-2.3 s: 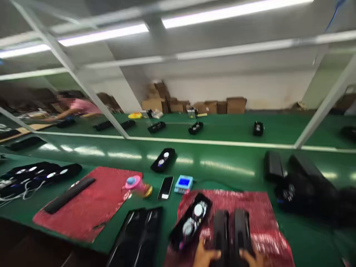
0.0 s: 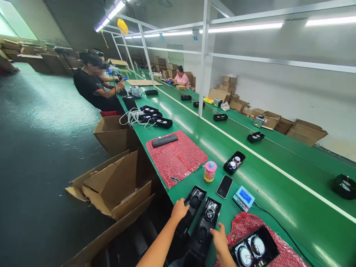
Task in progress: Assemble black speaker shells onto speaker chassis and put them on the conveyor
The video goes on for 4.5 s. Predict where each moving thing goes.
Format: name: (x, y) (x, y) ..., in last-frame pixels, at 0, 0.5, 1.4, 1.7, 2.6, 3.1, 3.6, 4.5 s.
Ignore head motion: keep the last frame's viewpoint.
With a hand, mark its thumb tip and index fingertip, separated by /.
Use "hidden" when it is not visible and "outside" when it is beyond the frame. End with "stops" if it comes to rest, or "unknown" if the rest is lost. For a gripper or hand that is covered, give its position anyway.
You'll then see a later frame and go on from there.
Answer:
black speaker shell: (192, 208) (186, 206) outside outside (184, 265) outside outside outside
black speaker shell: (205, 226) (235, 232) (258, 250) (256, 246) (255, 249) (255, 245) stops
open black speaker chassis: (253, 251) (253, 251) (253, 251) (253, 251) (253, 251) (253, 251) outside hidden
left hand: (187, 205)/(185, 201) (183, 207)/(183, 207) outside outside (181, 256)/(180, 254) outside outside outside
right hand: (209, 225)/(211, 224) (242, 230)/(238, 224) outside/(242, 239) outside/(240, 237) outside/(236, 230) outside outside outside

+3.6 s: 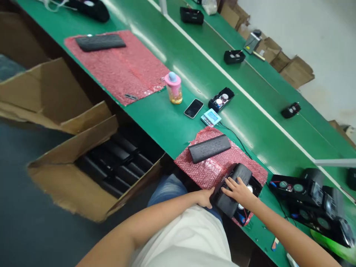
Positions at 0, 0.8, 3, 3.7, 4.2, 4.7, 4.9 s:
black speaker shell: hidden hidden hidden (140, 158) (155, 155) (222, 187) (215, 175)
black speaker shell: hidden hidden hidden hidden hidden (260, 230) (276, 239)

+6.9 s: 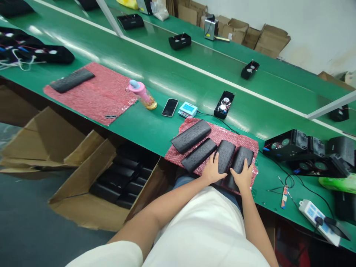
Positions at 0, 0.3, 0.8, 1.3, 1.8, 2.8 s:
black speaker shell: hidden (224, 158) (222, 159) (218, 159) (225, 160) (221, 175)
black speaker shell: (240, 168) (240, 167) (239, 169) (240, 171) (241, 174) (234, 172)
right hand: (232, 168)/(246, 159) (232, 168)/(246, 160) (240, 167)/(246, 161) unknown

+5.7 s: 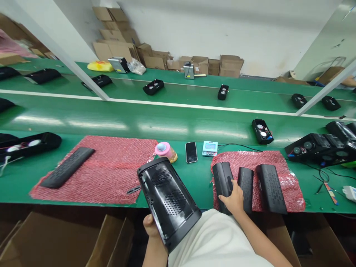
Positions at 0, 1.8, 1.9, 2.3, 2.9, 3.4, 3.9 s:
black speaker shell: (169, 202) (180, 192) (181, 193) (186, 195) (187, 199) stops
left hand: (151, 222)/(154, 211) (164, 201)/(170, 198) unknown
right hand: (223, 195)/(232, 181) (223, 200)/(229, 188) stops

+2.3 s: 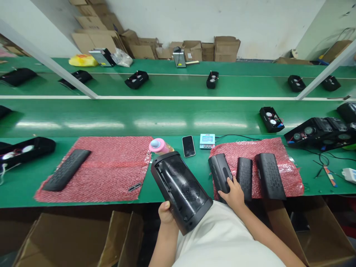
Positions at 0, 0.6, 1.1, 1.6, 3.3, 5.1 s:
black speaker shell: (181, 191) (183, 194) (185, 194) (186, 194) (184, 193) (214, 111)
black speaker shell: (221, 176) (221, 176) (222, 176) (221, 177) (223, 175) (261, 115)
open black speaker chassis: (271, 119) (271, 119) (271, 119) (271, 119) (271, 119) (288, 83)
left hand: (167, 202)/(172, 197) (169, 207)/(176, 200) (173, 208)/(179, 199) (173, 206)/(179, 200) (178, 206)/(181, 196) (225, 119)/(225, 113)
right hand: (222, 191)/(228, 179) (222, 191)/(227, 178) (222, 191)/(228, 178) (222, 191)/(228, 178) (223, 185)/(232, 167) (281, 97)/(284, 103)

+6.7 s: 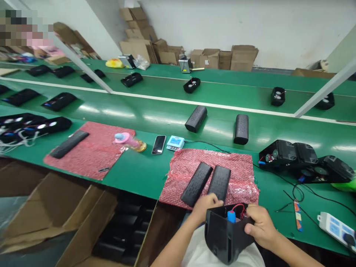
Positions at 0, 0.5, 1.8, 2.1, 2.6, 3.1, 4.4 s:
black speaker shell: (196, 184) (183, 185) (150, 182) (155, 177) (175, 173) (175, 175) (197, 192)
open black speaker chassis: (229, 231) (213, 210) (179, 179) (180, 180) (181, 180) (180, 180) (214, 199)
left hand: (216, 197)/(215, 195) (184, 189)/(183, 180) (151, 184)/(153, 178) (154, 178)/(159, 176) (173, 177)/(176, 168) (173, 178)/(178, 169) (196, 205)/(197, 177)
right hand: (247, 228)/(253, 227) (204, 230)/(219, 212) (180, 179)/(195, 161) (180, 182)/(197, 163) (178, 182)/(197, 165) (178, 181)/(192, 169) (209, 208)/(223, 178)

